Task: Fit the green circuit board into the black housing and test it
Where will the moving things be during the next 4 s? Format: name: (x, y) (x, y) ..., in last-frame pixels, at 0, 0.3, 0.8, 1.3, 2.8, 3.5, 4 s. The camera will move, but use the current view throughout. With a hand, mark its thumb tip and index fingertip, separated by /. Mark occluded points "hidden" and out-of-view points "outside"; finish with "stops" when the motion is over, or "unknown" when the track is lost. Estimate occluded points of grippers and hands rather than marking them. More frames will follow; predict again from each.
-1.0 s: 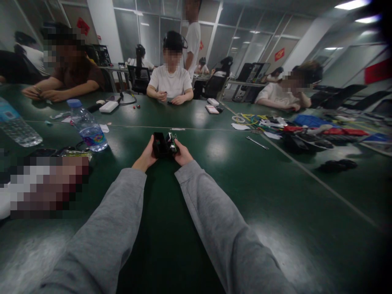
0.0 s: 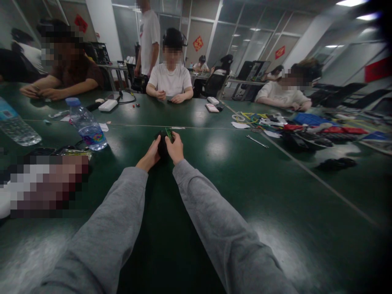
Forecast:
black plastic housing: (162, 145) (159, 145) (162, 145) (169, 142) (164, 133) (158, 143) (158, 143)
green circuit board: (169, 136) (159, 141) (162, 142) hidden (177, 141) stops
left hand: (161, 136)/(165, 137) (155, 135)/(164, 137) (157, 136)/(164, 136) (169, 140)/(167, 135) (163, 131)/(161, 128) (152, 135)/(160, 137) (155, 135)/(161, 135)
right hand: (166, 137)/(170, 131) (165, 134)/(163, 134) (176, 138)/(170, 136) (176, 138)/(172, 137) (182, 140)/(176, 137) (181, 139)/(171, 136) (181, 139)/(171, 136)

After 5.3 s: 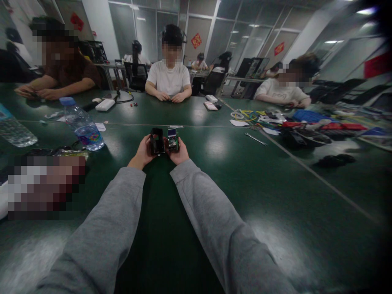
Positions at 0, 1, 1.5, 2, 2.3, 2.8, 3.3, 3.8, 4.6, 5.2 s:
black plastic housing: (157, 142) (160, 141) (161, 141) (160, 141) (162, 142) (149, 140) (151, 141) (155, 141) (160, 140) (162, 139)
green circuit board: (173, 140) (173, 140) (172, 141) (172, 140) (170, 141) (150, 136) (152, 137) (158, 138) hidden hidden
right hand: (177, 138)/(168, 136) (177, 137)/(171, 136) (176, 136)/(171, 136) (174, 135)/(171, 135) (171, 136)/(172, 134) (168, 137)/(165, 134) (169, 138)/(166, 135) (169, 138)/(167, 135) stops

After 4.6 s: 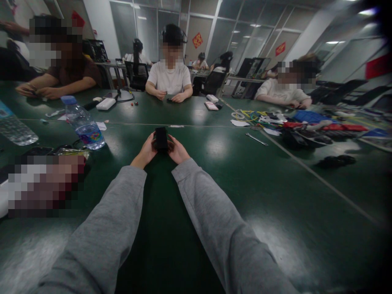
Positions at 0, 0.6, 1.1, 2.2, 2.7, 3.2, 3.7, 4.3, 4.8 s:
black plastic housing: (161, 140) (163, 139) (165, 138) (169, 139) (168, 138) (167, 136) (156, 134) (155, 140) (156, 141)
left hand: (153, 134)/(157, 132) (159, 137)/(158, 132) (161, 137)/(160, 132) (172, 139)/(165, 130) (173, 140)/(163, 129) (168, 137)/(161, 127) (154, 128)/(160, 129) (149, 132)/(159, 136) (151, 133)/(160, 136)

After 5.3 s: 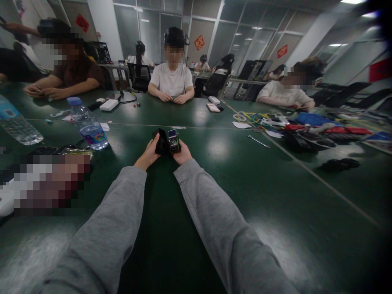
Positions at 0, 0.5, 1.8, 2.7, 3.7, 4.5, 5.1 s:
black plastic housing: (161, 142) (164, 142) (161, 142) (158, 142) (164, 142) (171, 140) (172, 139)
green circuit board: (174, 141) hidden hidden (160, 139) hidden hidden hidden
left hand: (159, 134)/(162, 136) (167, 137)/(161, 135) (164, 136)/(157, 135) (155, 134)/(162, 135) (160, 136)/(163, 136) (165, 137)/(164, 132) (175, 140)/(168, 127)

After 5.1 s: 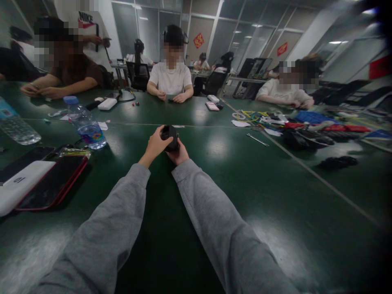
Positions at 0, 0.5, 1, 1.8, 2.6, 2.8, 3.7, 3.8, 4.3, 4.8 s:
black plastic housing: (170, 138) (157, 142) (157, 142) (159, 143) (161, 143) (161, 143) (162, 143) (162, 143) (158, 142) (154, 143)
green circuit board: hidden (175, 140) (174, 140) (173, 141) (172, 141) (173, 141) (170, 142) (170, 142) (162, 139) (155, 139)
left hand: (172, 138)/(166, 125) (149, 130)/(160, 135) (150, 131)/(160, 136) (153, 131)/(164, 135) (156, 132)/(159, 138) (157, 132)/(159, 138) (157, 133)/(157, 136) (158, 133)/(156, 136) (151, 133)/(159, 135) (147, 134)/(156, 134)

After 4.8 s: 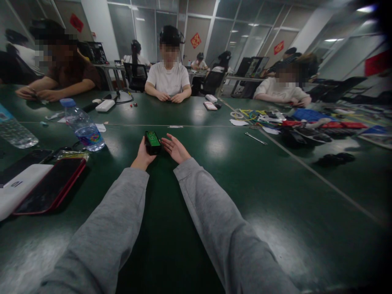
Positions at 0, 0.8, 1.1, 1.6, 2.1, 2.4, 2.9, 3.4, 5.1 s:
black plastic housing: (153, 144) (155, 142) (158, 142) (162, 146) (164, 143) (168, 141) (166, 139) (157, 133) (159, 143)
green circuit board: (153, 140) (156, 140) (158, 142) (164, 145) hidden hidden hidden (173, 139) (170, 141)
left hand: (146, 135)/(155, 135) (157, 140)/(160, 135) (160, 141)/(165, 135) (166, 143)/(166, 139) (158, 139)/(160, 138) (165, 136)/(164, 137) (166, 135)/(161, 129) (152, 126)/(159, 128) (157, 135)/(156, 137)

